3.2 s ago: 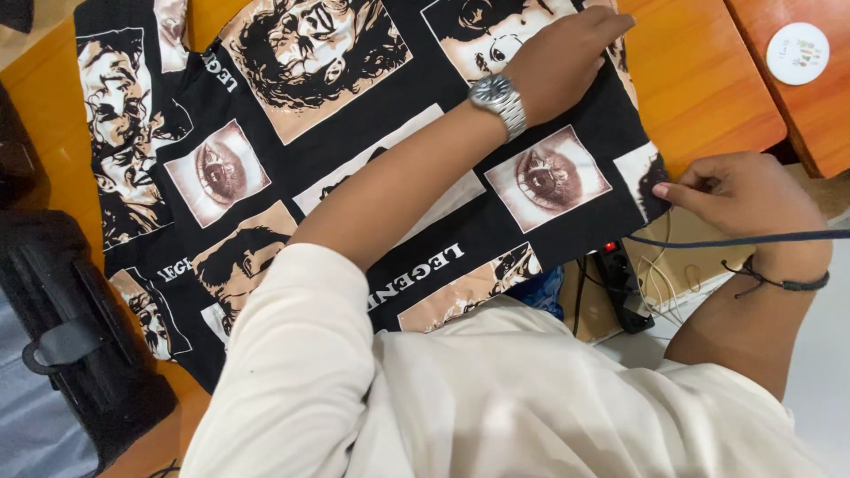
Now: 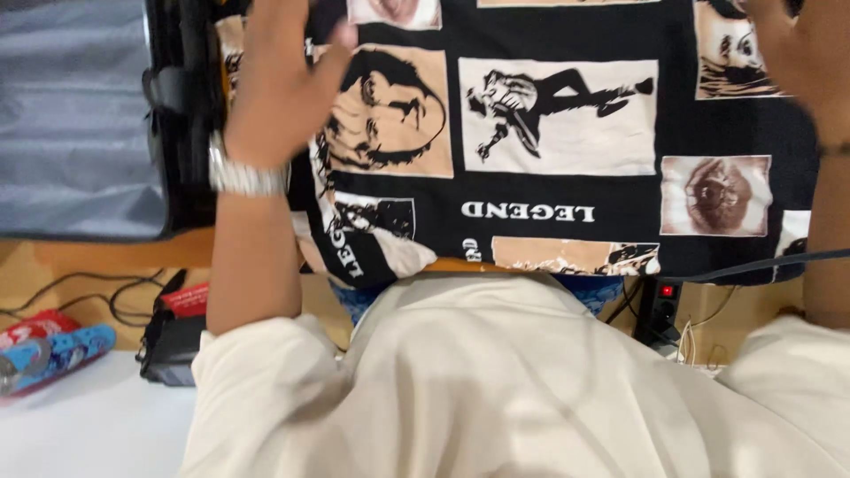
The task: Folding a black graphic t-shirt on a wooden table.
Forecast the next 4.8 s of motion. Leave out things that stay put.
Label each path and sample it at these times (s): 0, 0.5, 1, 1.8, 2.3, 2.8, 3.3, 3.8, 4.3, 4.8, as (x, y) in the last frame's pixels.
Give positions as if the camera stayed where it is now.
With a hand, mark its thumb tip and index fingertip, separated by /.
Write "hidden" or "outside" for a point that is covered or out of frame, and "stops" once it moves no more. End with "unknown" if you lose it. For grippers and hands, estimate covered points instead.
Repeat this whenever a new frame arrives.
black graphic t-shirt: (531, 66) (531, 66) (531, 66) (529, 68) (534, 72) (540, 74) (537, 62) (535, 57) (520, 51) (520, 51)
left hand: (334, 65)/(310, 21) (296, 180)/(274, 153) (302, 192)/(281, 165) (312, 231)/(299, 248) (317, 262)/(311, 202) (280, 214)/(287, 205) (286, 54)/(291, 48) (251, 23)/outside (417, 183)/(404, 122) (342, 190)/(297, 135)
right hand: (744, 38)/(752, 17) (759, 171)/(803, 144) (750, 191)/(806, 159) (759, 227)/(779, 241) (765, 234)/(795, 194) (828, 191)/(835, 182) (813, 65)/(805, 69) (836, 57)/(808, 59) (620, 165)/(648, 91) (710, 146)/(777, 93)

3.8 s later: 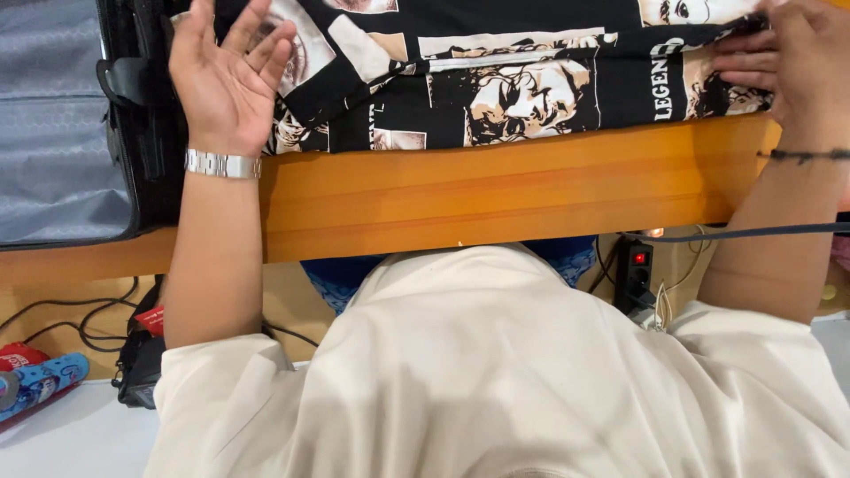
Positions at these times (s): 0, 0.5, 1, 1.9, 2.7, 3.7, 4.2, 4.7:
black graphic t-shirt: (491, 40) (474, 28) (474, 28) (494, 19) (486, 16) (480, 23) (509, 38) (486, 39)
left hand: (205, 17)/outside (388, 167)/(369, 108) (314, 182)/(264, 131) (276, 36)/(260, 33) (258, 11)/(255, 13) (260, 8)/(263, 1) unknown
right hand: (765, 14)/(742, 19) (580, 131)/(598, 58) (661, 104)/(716, 49) (488, 100)/(481, 51) (467, 56)/(463, 29) (354, 131)/(335, 98) outside outside

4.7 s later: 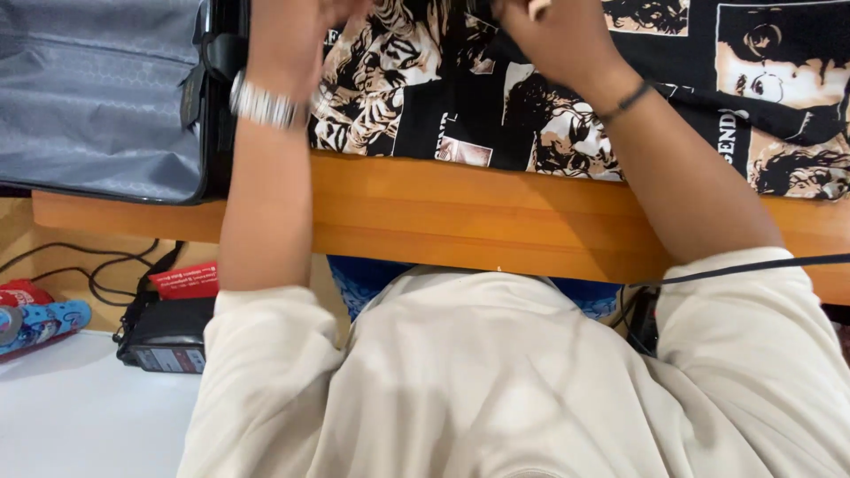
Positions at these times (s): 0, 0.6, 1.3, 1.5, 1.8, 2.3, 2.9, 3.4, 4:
black graphic t-shirt: (564, 73) (543, 52) (557, 50) (567, 45) (562, 42) (589, 23) stops
left hand: outside (341, 118)/(338, 95) (335, 28)/(326, 14) (353, 17)/(340, 1) (347, 6)/outside (453, 90)/(443, 28) (406, 74)/(386, 13) (420, 77)/(404, 12) (456, 112)/(463, 47)
right hand: (507, 8)/(504, 22) (465, 134)/(453, 127) (457, 139)/(443, 102) (460, 147)/(448, 95) (462, 149)/(448, 102) (456, 142)/(476, 57) (468, 121)/(476, 43) stops

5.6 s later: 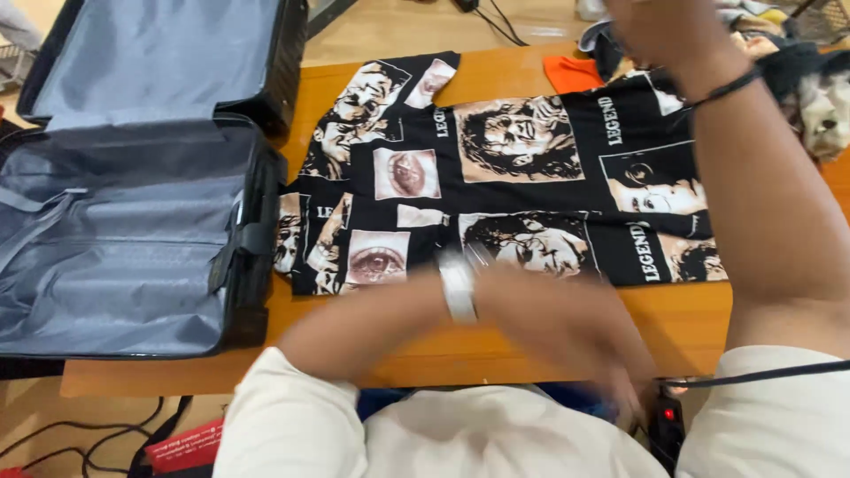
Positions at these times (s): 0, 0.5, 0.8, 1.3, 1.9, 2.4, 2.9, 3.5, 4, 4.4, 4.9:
left hand: (613, 359)/(640, 345) (400, 57)/(392, 57) (409, 45)/(402, 35) (403, 213)/(387, 183) (435, 224)/(417, 186) (454, 236)/(448, 196) (425, 217)/(414, 186) (426, 224)/(416, 193) stops
right hand: (576, 11)/(590, 22) (354, 379)/(317, 344) (367, 384)/(331, 362) (484, 235)/(481, 191) (481, 234)/(486, 188) (473, 234)/(473, 189) (472, 236)/(469, 189) (476, 220)/(493, 161) (473, 232)/(487, 175) (474, 229)/(488, 171) (474, 219)/(491, 161)

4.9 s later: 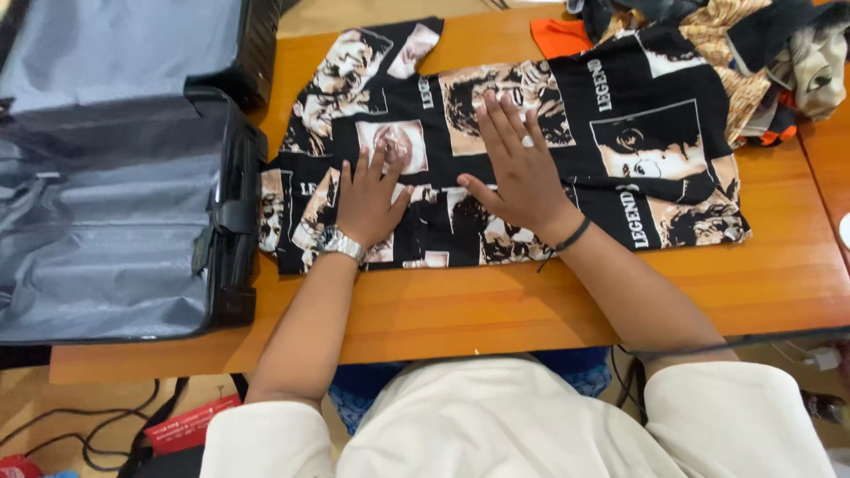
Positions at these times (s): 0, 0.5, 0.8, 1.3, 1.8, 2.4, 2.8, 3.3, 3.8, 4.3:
black graphic t-shirt: (502, 159) (502, 159) (502, 159) (502, 159) (502, 159) (492, 176) (494, 181) (503, 201) (495, 192) (495, 192)
left hand: (409, 189)/(399, 156) (408, 188)/(397, 155) (407, 188)/(396, 155) (354, 219)/(339, 179) (310, 275)/(294, 283) (310, 247)/(297, 247) (300, 262)/(295, 251) (317, 266)/(299, 253) (424, 259)/(414, 217) (424, 260)/(413, 219)
right hand: (461, 184)/(478, 118) (460, 198)/(470, 141) (459, 200)/(467, 144) (547, 191)/(547, 139) (705, 234)/(721, 220) (698, 215)/(709, 212) (716, 220)/(742, 198) (733, 252)/(768, 232) (591, 253)/(609, 211) (613, 226)/(652, 193)

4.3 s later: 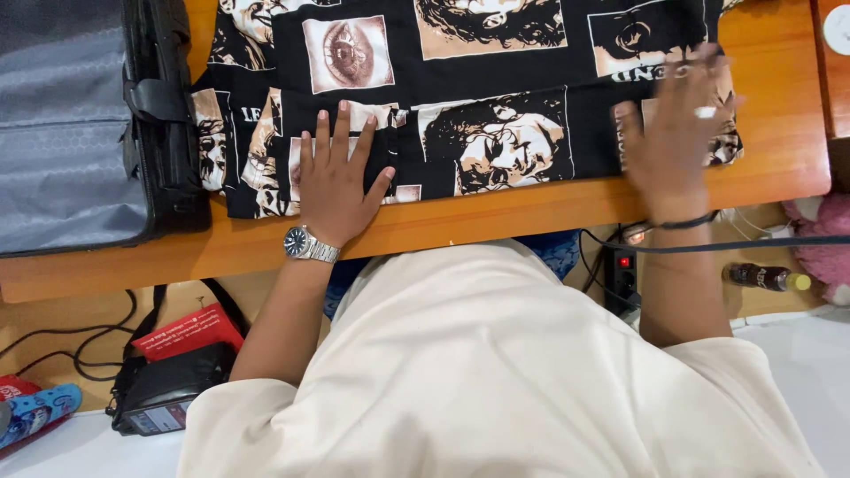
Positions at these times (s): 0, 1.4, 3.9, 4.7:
left hand: (390, 169)/(372, 118) (383, 170)/(365, 119) (341, 162)/(314, 113) (327, 163)/(286, 110)
right hand: (611, 113)/(662, 67) (629, 102)/(671, 46) (822, 241)/(792, 245) (818, 146)/(804, 139)

